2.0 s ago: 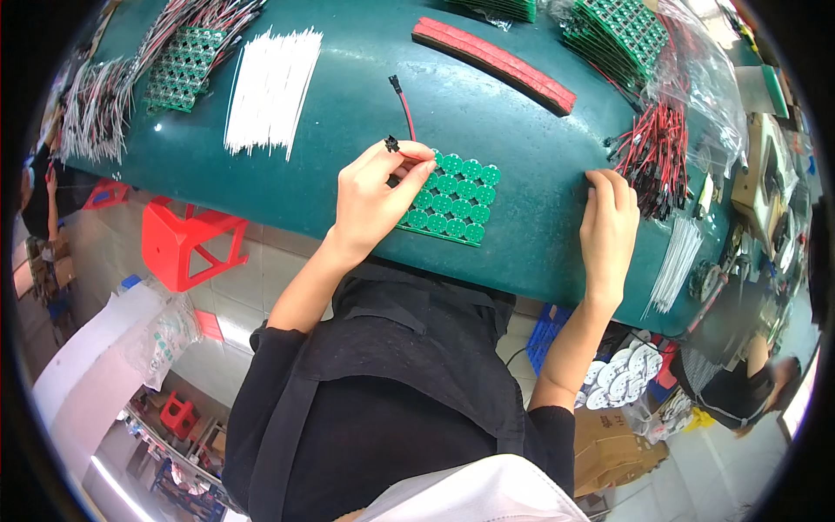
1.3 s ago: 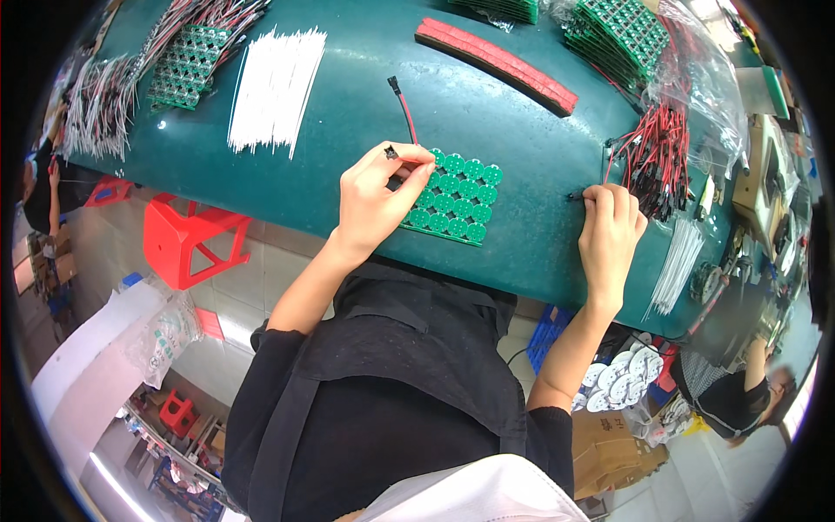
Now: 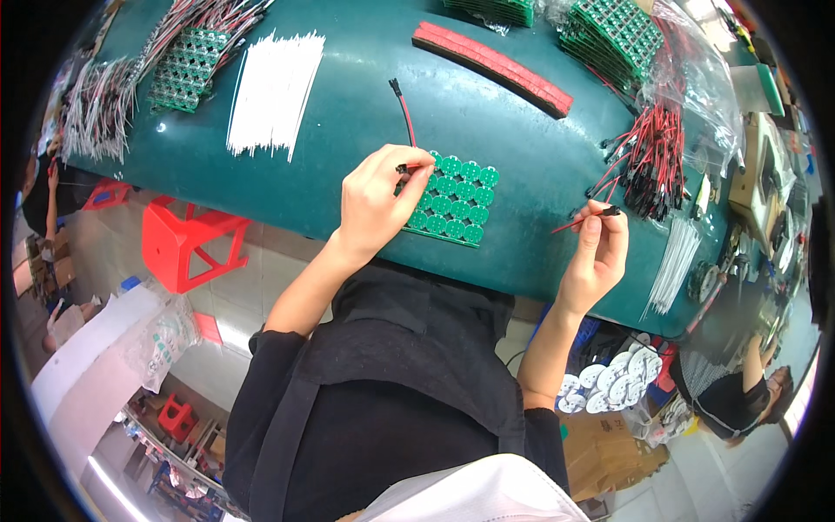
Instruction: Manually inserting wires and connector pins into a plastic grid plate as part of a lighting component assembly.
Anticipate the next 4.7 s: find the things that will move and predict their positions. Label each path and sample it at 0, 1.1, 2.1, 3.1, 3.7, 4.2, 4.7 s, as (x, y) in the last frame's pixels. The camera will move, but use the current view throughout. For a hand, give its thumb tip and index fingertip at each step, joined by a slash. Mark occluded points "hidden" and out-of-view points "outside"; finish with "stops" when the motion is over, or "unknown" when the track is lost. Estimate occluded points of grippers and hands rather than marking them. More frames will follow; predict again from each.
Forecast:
red-black connector wire: (416, 167) (425, 154) (439, 116) stops
red-black connector wire: (584, 219) (558, 210) (471, 208) (428, 163) (432, 163) (449, 150) (471, 125)
red-black connector wire: hidden hidden (607, 211) (604, 210) (592, 215) (582, 230) (468, 198)
left hand: (426, 165)/(426, 157) (437, 166)/(431, 159) (456, 205)/(459, 198) (445, 169)/(443, 160) (448, 169)/(445, 163) (451, 169)/(448, 158) (476, 209)/(475, 192)
right hand: (590, 216)/(591, 206) (558, 203)/(559, 200) (480, 216)/(482, 209) (605, 235)/(603, 214) (593, 223)/(597, 216) (589, 220)/(602, 190) (486, 220)/(493, 206)

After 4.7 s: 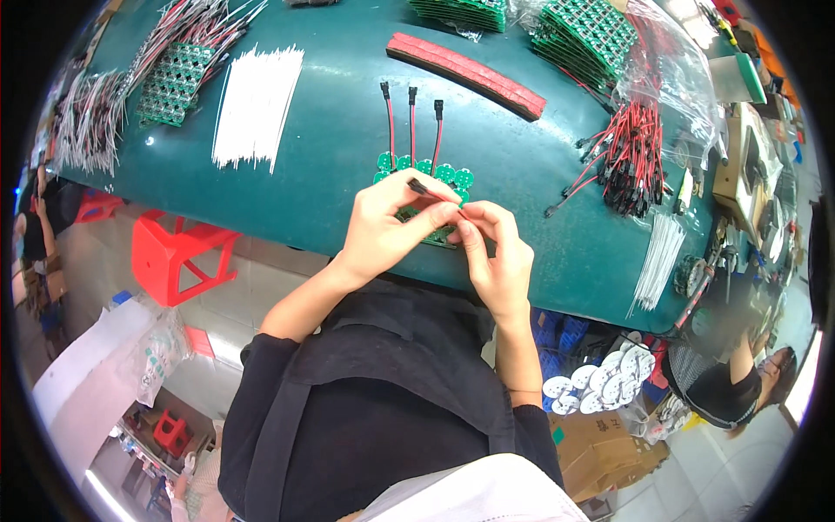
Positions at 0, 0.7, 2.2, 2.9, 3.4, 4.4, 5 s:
red-black connector wire: (441, 201) (426, 175) (426, 182) (477, 138) stops
red-black connector wire: hidden (570, 198) (555, 210) (532, 222) (445, 211) (452, 170) (449, 177)
red-black connector wire: hidden hidden (544, 210) (599, 225) stops
left hand: (450, 212)/(450, 196) (438, 181)/(440, 172) (440, 179)/(439, 174) (489, 237)/(493, 215) (476, 222)/(476, 211) (477, 197)/(474, 184) (459, 180)/(460, 171)
right hand: (462, 223)/(469, 208) (577, 216)/(575, 190) (561, 213)/(566, 204) (548, 216)/(545, 208) (481, 229)/(487, 220) (487, 213)/(493, 206) (508, 210)/(513, 207)

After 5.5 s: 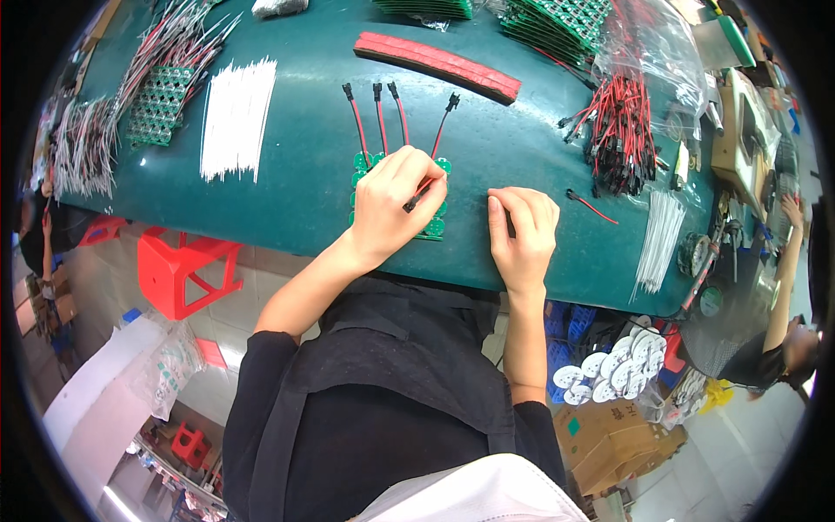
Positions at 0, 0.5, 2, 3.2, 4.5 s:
red-black connector wire: (421, 192) (420, 186) (439, 119) stops
bunch of white wires: hidden hidden (243, 124) (300, 143) (335, 153)
bunch of grey wires: hidden hidden (673, 244) (550, 233) (410, 160)
left hand: (438, 177)/(432, 178) (436, 177)/(433, 175) (247, 126)/(238, 129) (325, 157)/(324, 149) (355, 170)/(349, 160)

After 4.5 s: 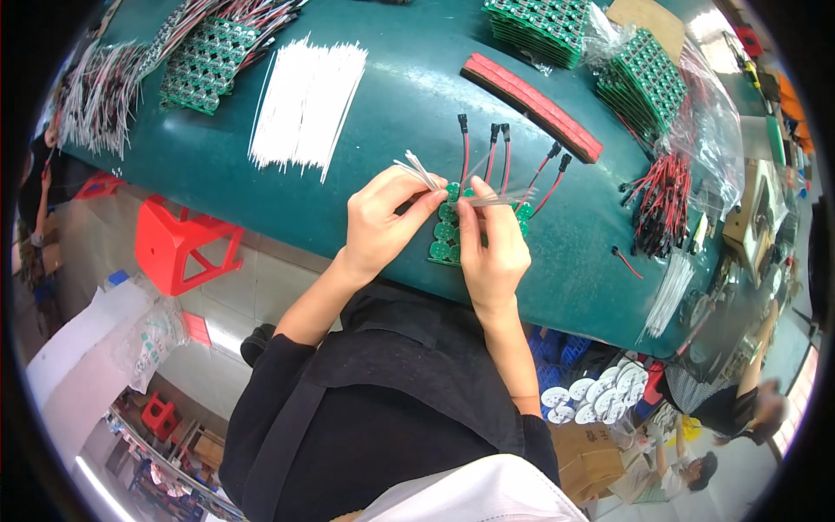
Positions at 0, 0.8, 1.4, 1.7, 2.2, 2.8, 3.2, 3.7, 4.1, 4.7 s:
bunch of white wires: (421, 172) (445, 157) (428, 179) (423, 176) (461, 169) (445, 188) (484, 177) (470, 189) (470, 190) (488, 185)
bunch of grey wires: (497, 198) (525, 203) (544, 215) (548, 214) (545, 208) (546, 206) (551, 210) (527, 204) (566, 212) (563, 213)
left hand: (439, 194)/(436, 183) (447, 195)/(454, 172) (452, 198)/(454, 186) (449, 196)/(450, 184) (459, 201)/(463, 184) (473, 206)/(466, 198) (477, 205)/(479, 181) (488, 209)/(486, 198) (487, 206)/(486, 197) (501, 213)/(506, 186)
right hand: (464, 202)/(473, 191) (482, 204)/(493, 199) (500, 210)/(511, 203) (505, 210)/(515, 209) (504, 207)/(513, 206) (509, 211)/(523, 203) (518, 210)/(528, 209) (513, 210)/(526, 203) (531, 217)/(543, 209) (529, 216)/(540, 212)

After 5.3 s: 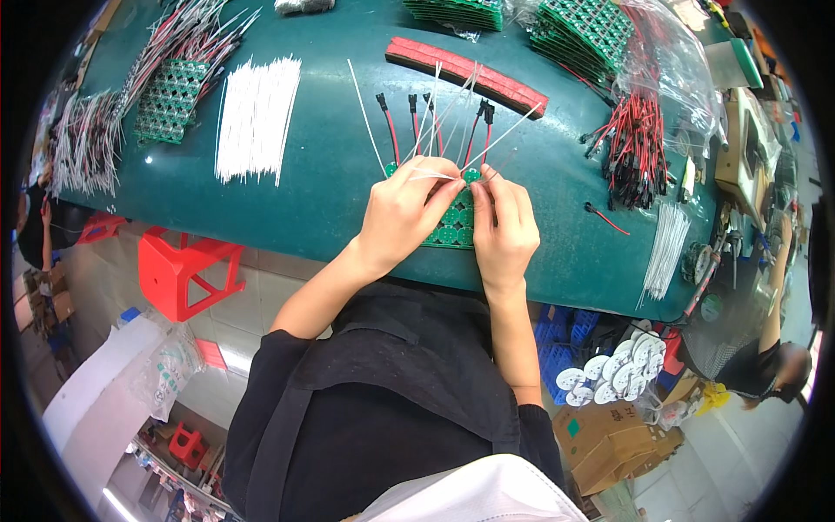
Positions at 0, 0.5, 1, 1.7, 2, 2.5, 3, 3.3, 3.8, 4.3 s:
red-black connector wire: (605, 218) (605, 218) (605, 218) (605, 217) (602, 218) (497, 258) (440, 192) (437, 190) (453, 179) (462, 160)
bunch of white wires: (434, 174) (467, 146) (437, 180) (450, 181) hidden hidden hidden hidden hidden hidden
bunch of grey wires: (489, 179) (525, 188) (512, 184) hidden hidden hidden hidden hidden hidden hidden
red-black connector wire: hidden hidden hidden hidden hidden hidden (603, 138) (589, 167) (583, 207) (574, 226)
left hand: (454, 184)/(451, 174) (462, 183)/(464, 153) (454, 200)/(446, 182) (458, 198)/(454, 175) (467, 205)/(448, 176) (470, 242)/(463, 212) (458, 197)/(459, 183) (455, 194)/(453, 185) (460, 194)/(456, 186) (466, 191)/(458, 174)
right hand: (479, 185)/(488, 170) (488, 201)/(499, 190) (484, 199)/(493, 190) (608, 225)/(613, 214) (617, 237)/(622, 234) (500, 245)/(513, 250) (606, 162)/(606, 135) (584, 173)/(586, 162) (575, 208)/(579, 191) (588, 232)/(586, 218)

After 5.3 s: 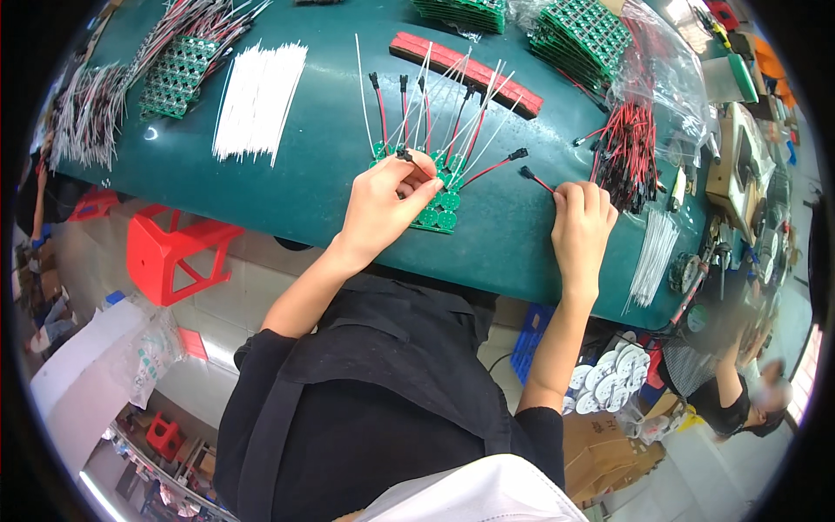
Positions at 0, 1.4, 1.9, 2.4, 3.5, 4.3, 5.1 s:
red-black connector wire: (417, 166) (423, 191) (450, 144) (458, 147) stops
red-black connector wire: (545, 185) (634, 218) (601, 204) (468, 144) (386, 171) (388, 175) (395, 178)
red-black connector wire: hidden hidden hidden hidden (590, 173) (588, 180) (580, 198)
left hand: (437, 183)/(431, 175) (433, 183)/(426, 183) (444, 181)/(430, 163) (435, 174)/(418, 166) (415, 188)/(411, 180) (409, 184)/(406, 176) (416, 183)/(410, 181)
right hand: (560, 194)/(564, 189) (622, 232)/(613, 216) (577, 218)/(566, 205) (476, 169)/(475, 159) (534, 202)/(543, 189) (594, 218)/(600, 219) (574, 250)/(578, 258)

